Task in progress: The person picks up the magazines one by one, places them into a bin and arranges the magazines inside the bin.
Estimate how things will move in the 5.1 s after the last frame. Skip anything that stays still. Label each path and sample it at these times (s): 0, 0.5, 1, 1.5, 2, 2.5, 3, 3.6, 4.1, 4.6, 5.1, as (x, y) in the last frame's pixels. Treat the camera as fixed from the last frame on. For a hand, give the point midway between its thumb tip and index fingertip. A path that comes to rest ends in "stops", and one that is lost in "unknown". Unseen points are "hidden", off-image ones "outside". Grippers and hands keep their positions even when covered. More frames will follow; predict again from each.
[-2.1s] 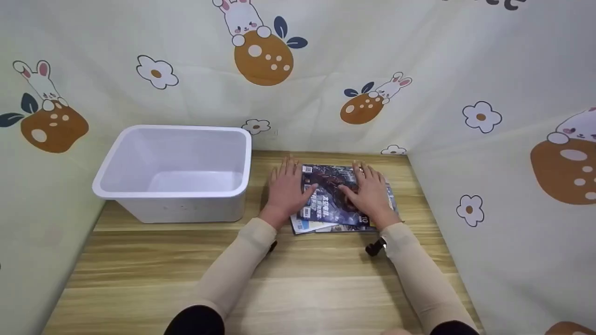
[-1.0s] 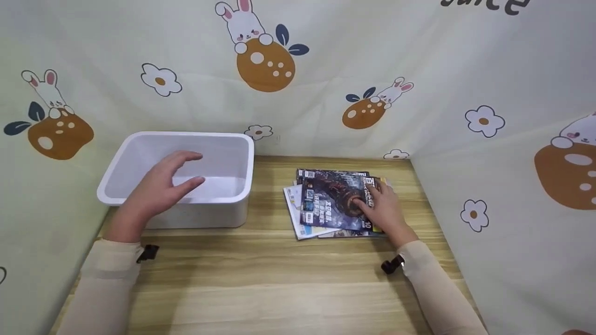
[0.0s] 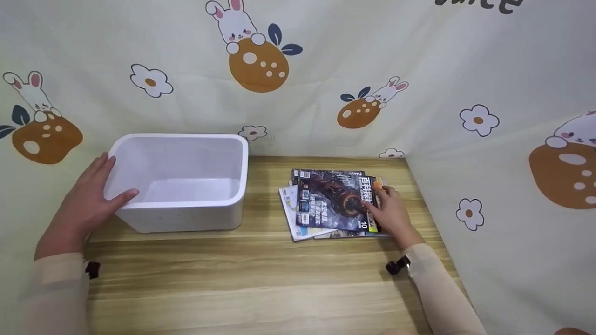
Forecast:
dark blue sci-fi magazine: (335, 201) (335, 201) (336, 200) (336, 199) (336, 196) (333, 190) (324, 180) (312, 166) (296, 159) (279, 159) (258, 159)
right hand: (364, 196) (361, 195) (353, 198) (353, 195) (356, 189) (355, 184) (348, 175) (340, 161) (326, 153) (309, 151) (288, 150)

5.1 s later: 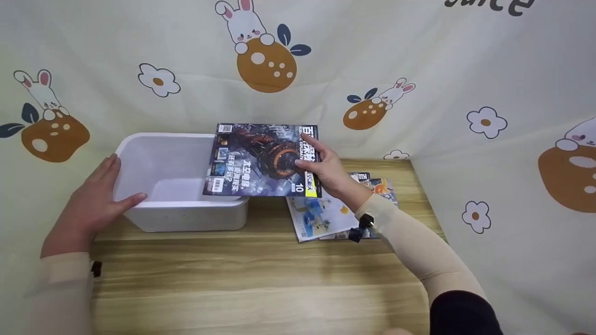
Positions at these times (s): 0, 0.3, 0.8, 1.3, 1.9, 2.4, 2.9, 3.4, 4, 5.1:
dark blue sci-fi magazine: (264, 159) (250, 160) (233, 160) (217, 162) (194, 163) (185, 167) (181, 172) (181, 172) (199, 193) (199, 193)
right hand: (294, 150) (280, 149) (261, 145) (241, 145) (221, 146) (213, 152) (210, 156) (210, 153) (209, 143) (327, 181)

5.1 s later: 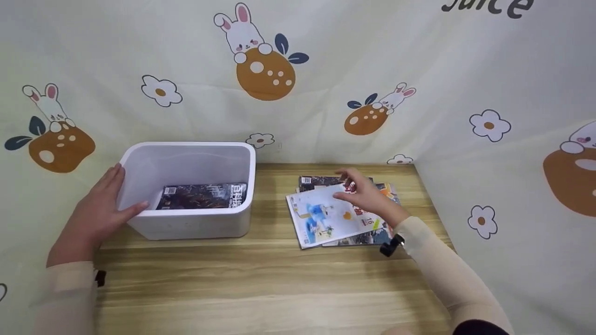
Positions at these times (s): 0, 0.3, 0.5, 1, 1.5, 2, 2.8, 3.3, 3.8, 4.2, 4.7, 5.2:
white magazine with red title: (332, 213) (332, 213) (332, 213) (332, 214) (333, 217) (332, 219) (333, 218) (331, 215) (328, 210) (324, 204) (320, 192) (314, 184)
right hand: (329, 187) (349, 190) (353, 193) (353, 200) (347, 204) (347, 205) (346, 201) (347, 197) (347, 191) (346, 185) (348, 174) (346, 163)

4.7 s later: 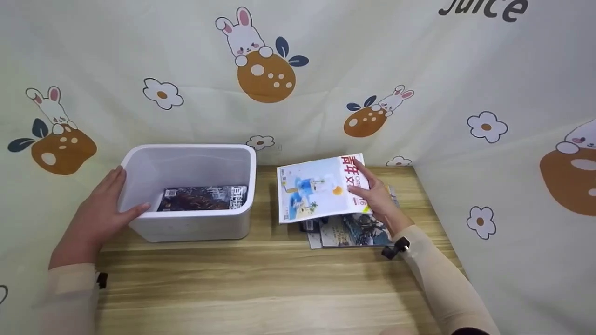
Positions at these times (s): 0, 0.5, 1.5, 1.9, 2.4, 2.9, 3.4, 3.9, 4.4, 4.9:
white magazine with red title: (323, 188) (317, 177) (286, 160) (269, 154) (246, 156) (228, 161) (216, 164) (207, 168) (197, 171) (188, 173)
right hand: (348, 176) (345, 165) (320, 146) (304, 140) (279, 141) (259, 144) (244, 146) (229, 150) (219, 151) (212, 154)

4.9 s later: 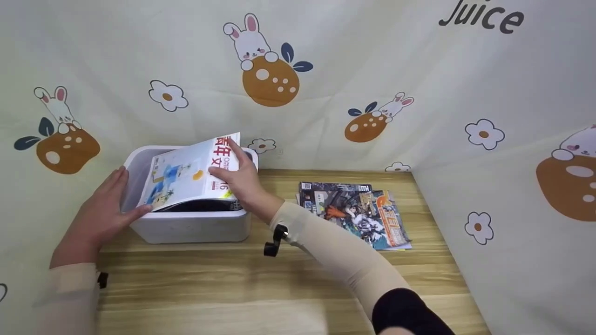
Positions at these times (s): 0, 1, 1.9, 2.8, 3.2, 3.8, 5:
white magazine with red title: (191, 175) (188, 179) (195, 191) (205, 202) stops
right hand: (215, 156) (209, 159) (204, 161) (314, 175) (370, 195) (378, 208) (379, 206)

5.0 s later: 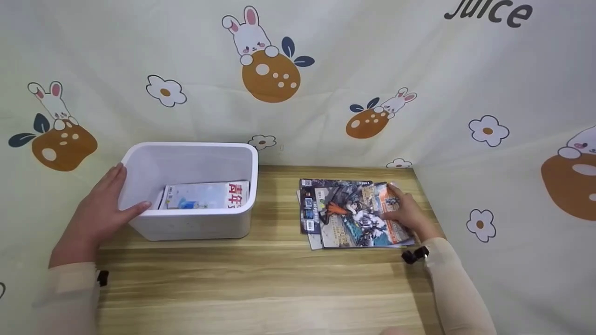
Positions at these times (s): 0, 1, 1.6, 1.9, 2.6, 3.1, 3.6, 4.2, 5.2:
colorful anime magazine with orange title: (361, 216) (361, 211) (360, 203) (357, 195) (347, 182) (342, 176) (339, 187) (340, 203) (333, 177)
right hand: (380, 203) (383, 197) (384, 191) (384, 184) (380, 172) (371, 164) (368, 174) (362, 196) (364, 178)

